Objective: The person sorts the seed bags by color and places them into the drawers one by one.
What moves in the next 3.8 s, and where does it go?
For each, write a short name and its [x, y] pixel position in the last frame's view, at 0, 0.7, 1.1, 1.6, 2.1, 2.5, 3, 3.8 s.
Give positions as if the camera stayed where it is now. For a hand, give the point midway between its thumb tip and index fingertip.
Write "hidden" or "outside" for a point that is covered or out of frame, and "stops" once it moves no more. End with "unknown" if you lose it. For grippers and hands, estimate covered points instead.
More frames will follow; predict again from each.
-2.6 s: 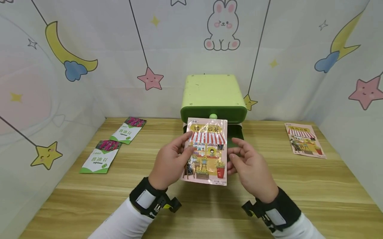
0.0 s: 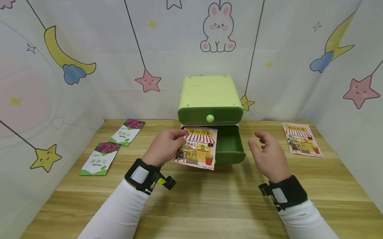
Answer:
pink seed bag: [197, 148] [200, 143] [201, 139] stops
right hand: [248, 135] [245, 139] [246, 140] [245, 141] stops

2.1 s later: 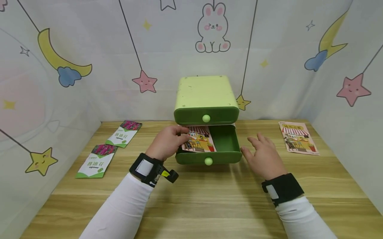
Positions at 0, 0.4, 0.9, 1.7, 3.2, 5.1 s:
left hand: [187, 133] [187, 133] [188, 133] [186, 131] [162, 130] [162, 141]

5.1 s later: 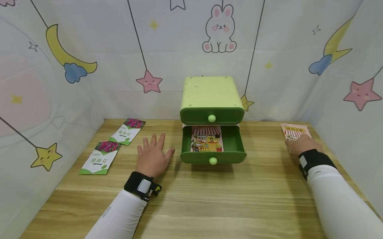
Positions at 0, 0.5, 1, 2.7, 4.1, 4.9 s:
pink seed bag: [299, 136] [299, 136] [297, 136] [298, 139] [296, 127] [285, 113]
right hand: [289, 143] [292, 145] [290, 147] [296, 146] [301, 131] [295, 119]

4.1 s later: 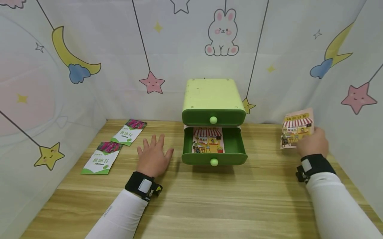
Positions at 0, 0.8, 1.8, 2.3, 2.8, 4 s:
pink seed bag: [297, 129] [286, 116] [265, 109] [241, 114] [226, 119] [212, 127]
left hand: [166, 141] [165, 136] [173, 120] [184, 122] [192, 124] [192, 125]
right hand: [302, 134] [296, 122] [275, 117] [254, 122] [240, 128] [223, 135]

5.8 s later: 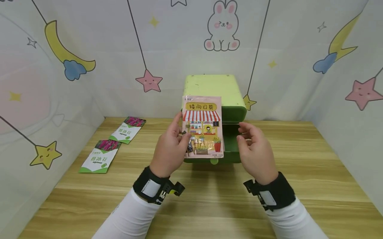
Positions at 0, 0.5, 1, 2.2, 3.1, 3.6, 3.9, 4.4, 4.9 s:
pink seed bag: [203, 127] [200, 128] [198, 130] [199, 149] [199, 155] [197, 156] [199, 152] [201, 142] [202, 138]
left hand: [183, 121] [181, 121] [180, 122] [183, 131] [185, 137] [184, 138] [186, 136] [187, 130] [188, 129]
right hand: [235, 130] [241, 128] [242, 129] stops

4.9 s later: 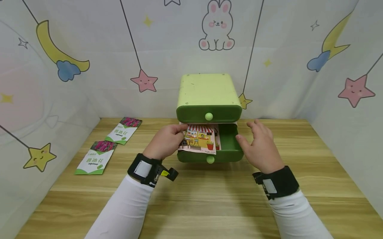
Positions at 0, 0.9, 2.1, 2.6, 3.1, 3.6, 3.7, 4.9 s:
left hand: [184, 128] [187, 128] [188, 129] [183, 125] [176, 118] [181, 108] stops

